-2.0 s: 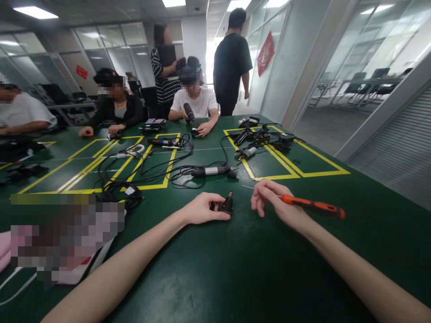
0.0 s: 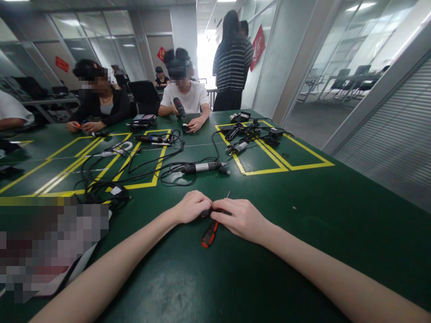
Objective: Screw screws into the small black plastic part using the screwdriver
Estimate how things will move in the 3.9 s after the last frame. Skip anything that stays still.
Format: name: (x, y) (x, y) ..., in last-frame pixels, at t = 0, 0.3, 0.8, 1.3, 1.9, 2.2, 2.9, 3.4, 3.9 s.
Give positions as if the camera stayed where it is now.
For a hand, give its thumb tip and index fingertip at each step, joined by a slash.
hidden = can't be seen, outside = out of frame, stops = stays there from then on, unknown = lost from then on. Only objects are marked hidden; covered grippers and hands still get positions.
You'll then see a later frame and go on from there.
orange and black screwdriver: (213, 228) (213, 228) (213, 228) (213, 228) (213, 228) (213, 228) (213, 228) (208, 235) (253, 176)
small black plastic part: (208, 212) (207, 206) (212, 196) (211, 202) (212, 203) (218, 203) (225, 205) (206, 196) (208, 202)
left hand: (210, 205)/(202, 217) (208, 197)/(205, 211) (214, 191)/(217, 198) (208, 209)/(211, 212) (210, 209)/(211, 211) (214, 199)/(210, 208) (219, 201)/(213, 211) (210, 190)/(212, 200) (211, 198)/(213, 208)
right hand: (217, 216)/(210, 217) (219, 210)/(214, 213) (221, 197)/(219, 194) (219, 204)/(216, 201) (218, 205)/(215, 201) (218, 206)/(213, 201) (219, 210)/(222, 206) (213, 237)/(204, 231) (268, 166)/(274, 159)

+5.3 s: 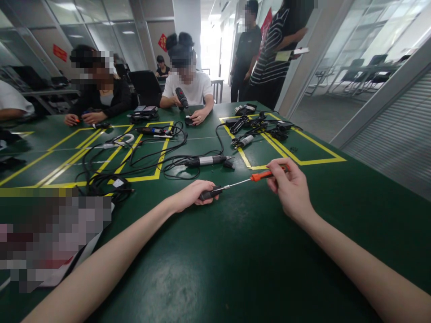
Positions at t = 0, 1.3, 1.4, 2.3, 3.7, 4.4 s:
orange and black screwdriver: (257, 177) (279, 238) (281, 244) (281, 244) (236, 162) (225, 167)
small black plastic part: (209, 194) (219, 197) (219, 197) (213, 186) (215, 197) (214, 197)
left hand: (214, 190)/(216, 199) (223, 186)/(213, 201) (223, 186)/(213, 201) (215, 179)/(216, 190) (227, 212)/(223, 202) (228, 212)/(222, 200)
right hand: (267, 163)/(269, 168) (221, 196)/(230, 197) (222, 195)/(229, 196) (230, 191)/(224, 186) (240, 148)/(222, 153) (222, 160)/(211, 170)

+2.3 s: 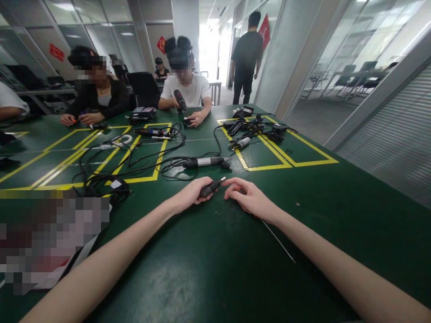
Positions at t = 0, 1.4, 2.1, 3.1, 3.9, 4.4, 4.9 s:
orange and black screwdriver: (267, 226) (234, 164) (223, 168) (221, 174) (228, 164) (236, 166) (236, 162)
small black plastic part: (211, 188) (213, 198) (212, 198) hidden (212, 197) (213, 203) (213, 201)
left hand: (213, 180)/(214, 191) (225, 213)/(221, 203) (225, 212)/(220, 201) unknown
right hand: (228, 192)/(222, 187) (237, 150)/(220, 155) (221, 162)/(210, 171) (220, 164)/(209, 167) (230, 140)/(221, 161) (231, 143)/(233, 174) (234, 141)/(232, 161)

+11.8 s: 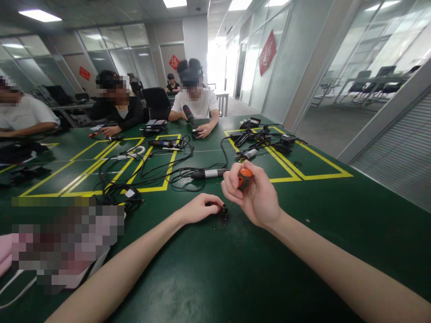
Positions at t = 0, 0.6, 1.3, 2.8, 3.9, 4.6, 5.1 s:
right hand: (240, 158)/(239, 187) (243, 157)/(236, 186) (242, 166)/(237, 177) (241, 167)/(236, 176) (238, 159)/(231, 180) stops

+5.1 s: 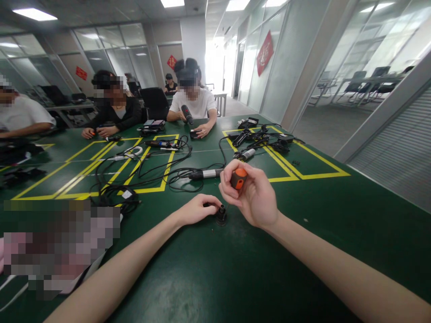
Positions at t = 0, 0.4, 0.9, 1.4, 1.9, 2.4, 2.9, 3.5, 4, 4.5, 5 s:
right hand: (240, 162)/(230, 181) (238, 162)/(238, 184) (239, 166)/(239, 185) (238, 165)/(238, 187) (237, 167)/(238, 189) (237, 167)/(237, 186) (238, 165)/(237, 183) (237, 166)/(240, 192) (236, 164)/(237, 188) (238, 165)/(237, 183) (238, 167)/(237, 188)

